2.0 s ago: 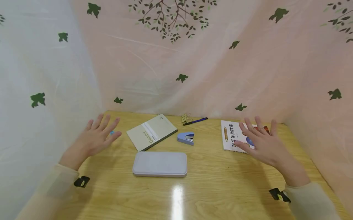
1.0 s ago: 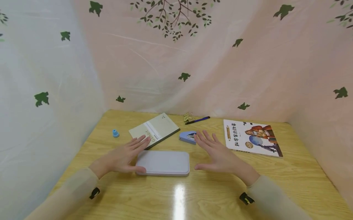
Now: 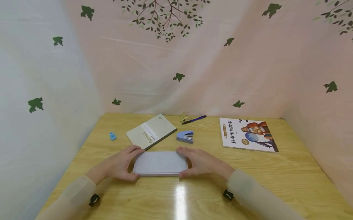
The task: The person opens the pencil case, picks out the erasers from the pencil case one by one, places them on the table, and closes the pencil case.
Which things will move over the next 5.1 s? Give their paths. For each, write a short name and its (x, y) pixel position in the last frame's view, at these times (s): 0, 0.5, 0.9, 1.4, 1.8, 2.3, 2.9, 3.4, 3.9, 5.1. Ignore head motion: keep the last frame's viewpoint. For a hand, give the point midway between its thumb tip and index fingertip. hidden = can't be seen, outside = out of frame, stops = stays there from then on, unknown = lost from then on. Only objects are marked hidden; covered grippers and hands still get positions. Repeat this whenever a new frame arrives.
left hand: (143, 163) (144, 163) (144, 164) (144, 163) (143, 163) (144, 163) (138, 154) stops
right hand: (178, 162) (177, 163) (177, 163) (177, 163) (177, 163) (177, 160) (183, 138) (186, 143) (187, 146) (180, 161)

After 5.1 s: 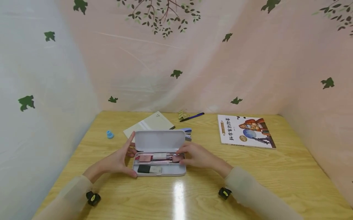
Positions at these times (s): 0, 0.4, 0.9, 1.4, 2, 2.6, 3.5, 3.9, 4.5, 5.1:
pink eraser: (177, 158) (177, 159) (177, 159) (178, 160) (182, 154) (197, 151) (199, 151) (199, 152) hidden hidden
right hand: (178, 159) (179, 160) (179, 159) (179, 160) (183, 154) (198, 149) (202, 148) (202, 149) (188, 152) (180, 158)

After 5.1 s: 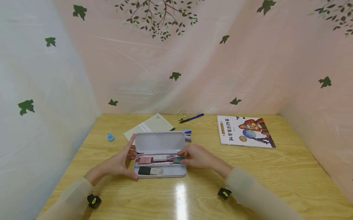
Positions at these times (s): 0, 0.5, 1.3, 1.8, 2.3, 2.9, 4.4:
gray eraser: (178, 159) (178, 160) (178, 160) (177, 161) (178, 160) (194, 149) (214, 152)
right hand: (180, 159) (179, 159) (179, 160) (180, 162) (179, 159) (197, 149) (215, 149)

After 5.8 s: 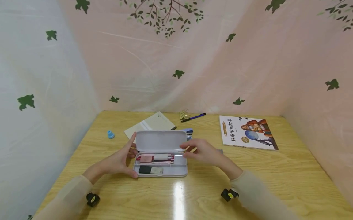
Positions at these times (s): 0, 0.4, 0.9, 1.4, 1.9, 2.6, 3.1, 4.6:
white eraser: (161, 157) (161, 157) (161, 157) (160, 158) (160, 158) (162, 158) (180, 152) (234, 153)
right hand: (182, 152) (167, 158) (166, 158) (164, 161) (163, 161) (165, 160) (182, 153) (236, 153)

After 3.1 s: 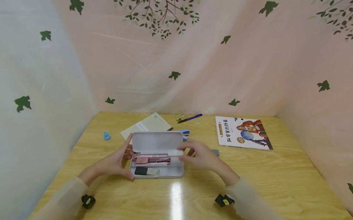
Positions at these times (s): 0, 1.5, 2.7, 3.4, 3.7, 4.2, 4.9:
white eraser: (176, 153) (229, 153) stops
right hand: (178, 154) (232, 153) (233, 154) (206, 151) (188, 153) (157, 158) (147, 162)

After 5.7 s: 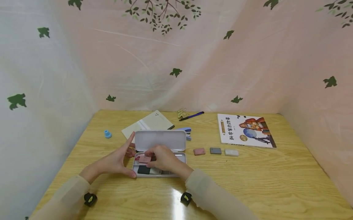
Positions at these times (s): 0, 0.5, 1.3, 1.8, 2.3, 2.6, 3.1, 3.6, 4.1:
pink eraser: (145, 159) (144, 159) (145, 160) (144, 161) (152, 158) (171, 156) (199, 163) stops
right hand: (146, 160) (146, 160) (145, 161) (143, 161) (155, 156) (175, 155) (203, 161) stops

